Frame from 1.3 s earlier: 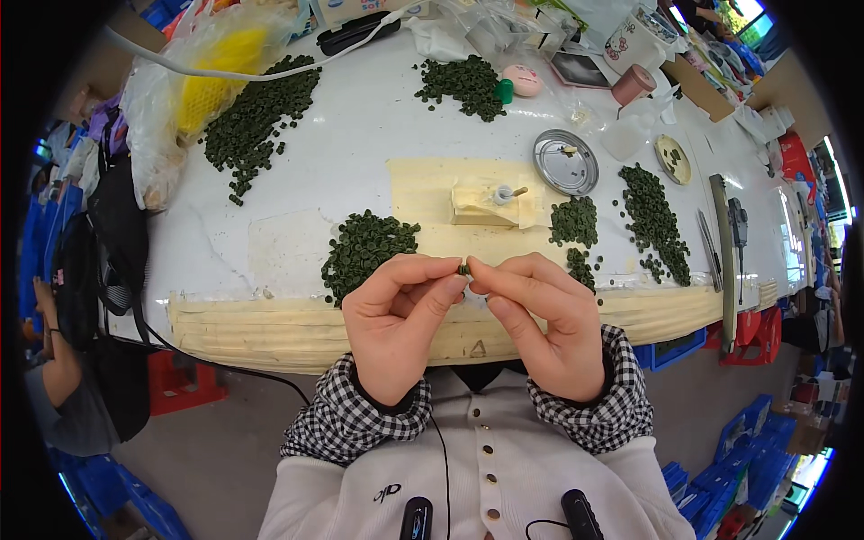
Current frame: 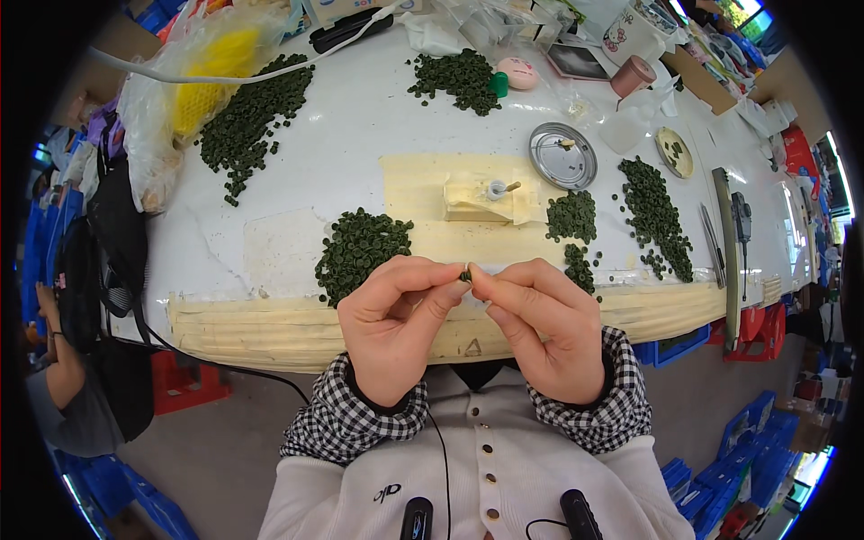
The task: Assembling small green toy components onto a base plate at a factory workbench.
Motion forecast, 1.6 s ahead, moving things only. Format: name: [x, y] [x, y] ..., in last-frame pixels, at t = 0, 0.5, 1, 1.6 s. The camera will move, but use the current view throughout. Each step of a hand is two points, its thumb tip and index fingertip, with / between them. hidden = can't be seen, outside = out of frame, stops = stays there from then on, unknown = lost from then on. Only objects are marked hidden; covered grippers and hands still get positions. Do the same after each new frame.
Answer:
left hand: [455, 289]/[456, 269] [454, 290]/[456, 266] [444, 287]/[452, 272] [406, 292]/[406, 275]
right hand: [498, 309]/[474, 271] [499, 307]/[475, 268] [551, 276]/[545, 242] [574, 289]/[583, 283]

